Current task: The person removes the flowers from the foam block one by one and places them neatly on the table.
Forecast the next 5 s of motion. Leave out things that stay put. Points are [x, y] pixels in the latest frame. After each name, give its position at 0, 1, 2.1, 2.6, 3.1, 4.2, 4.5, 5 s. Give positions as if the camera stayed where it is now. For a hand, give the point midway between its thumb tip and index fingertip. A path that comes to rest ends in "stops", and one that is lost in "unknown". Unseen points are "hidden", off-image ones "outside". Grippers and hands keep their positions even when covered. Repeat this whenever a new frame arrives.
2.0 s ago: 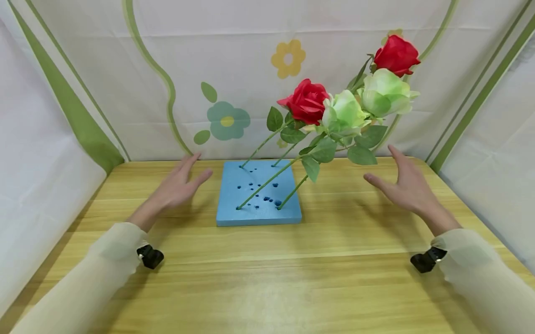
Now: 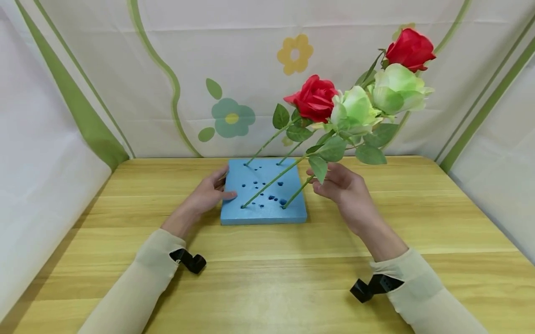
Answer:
pale green rose: [359, 138] [359, 138] [360, 139] [361, 140] [363, 140] [373, 134] [379, 132] [387, 130]
right hand: [314, 174] [312, 178] [310, 173] [313, 177] [316, 176] [336, 161] [342, 159] [351, 154]

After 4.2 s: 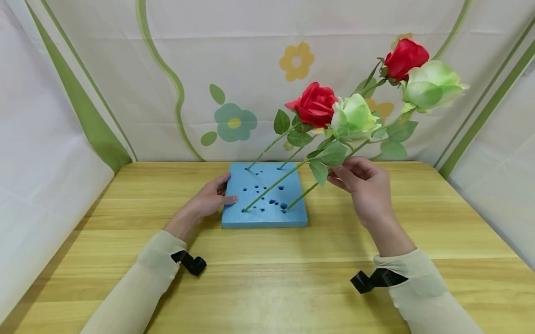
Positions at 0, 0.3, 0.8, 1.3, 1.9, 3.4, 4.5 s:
pale green rose: [372, 139] [378, 137] [386, 135] [390, 134] [392, 136] [370, 155] [354, 171]
right hand: [336, 165] [342, 163] [351, 158] [359, 153] [366, 155] [365, 162] [353, 179]

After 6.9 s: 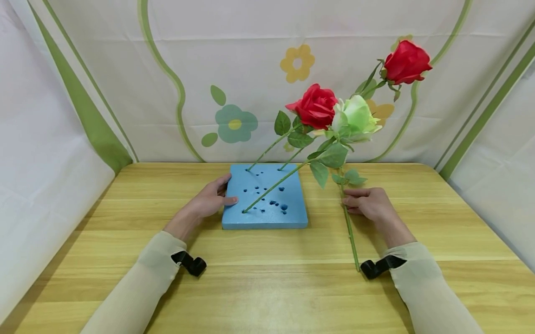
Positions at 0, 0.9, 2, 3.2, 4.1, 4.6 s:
pale green rose: [343, 189] [338, 162] stops
pale green rose: [317, 155] [317, 155] [317, 155] [321, 174] [345, 162] [362, 155]
right hand: [345, 196] [347, 181] [297, 177] [289, 185] [315, 168] [335, 161]

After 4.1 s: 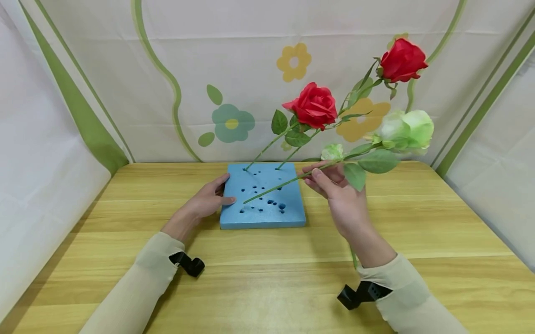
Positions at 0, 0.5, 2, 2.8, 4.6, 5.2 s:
pale green rose: [342, 161] [359, 154] [373, 151] [365, 164] [362, 193] [360, 193]
right hand: [312, 167] [332, 160] [358, 153] [360, 170] [362, 186] [362, 188]

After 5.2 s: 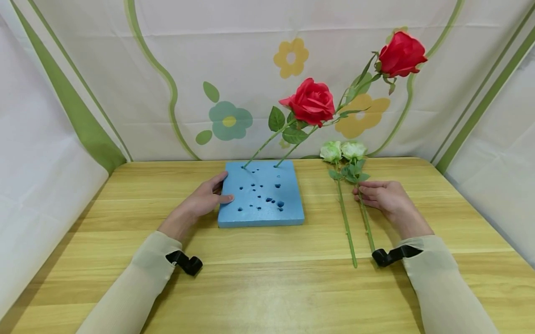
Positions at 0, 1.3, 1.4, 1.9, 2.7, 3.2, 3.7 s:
red rose: [344, 106] [344, 106] [344, 106] [344, 106] [344, 106] [347, 101] [357, 111]
right hand: [361, 185] [352, 169] [347, 166] [325, 148] [303, 136] [305, 132] [315, 130]

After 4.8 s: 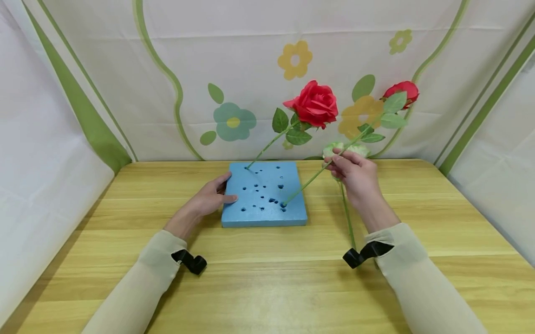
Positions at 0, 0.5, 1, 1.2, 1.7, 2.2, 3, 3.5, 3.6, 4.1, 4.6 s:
red rose: [356, 140] [342, 158] [338, 165] [338, 167] [336, 173] [335, 177] [330, 187] [325, 195] [324, 196] [322, 200] [322, 200]
right hand: [332, 153] [332, 166] [331, 177] [332, 179] [332, 182] [332, 186] [331, 199] [327, 207] [327, 208] [324, 210] [326, 197]

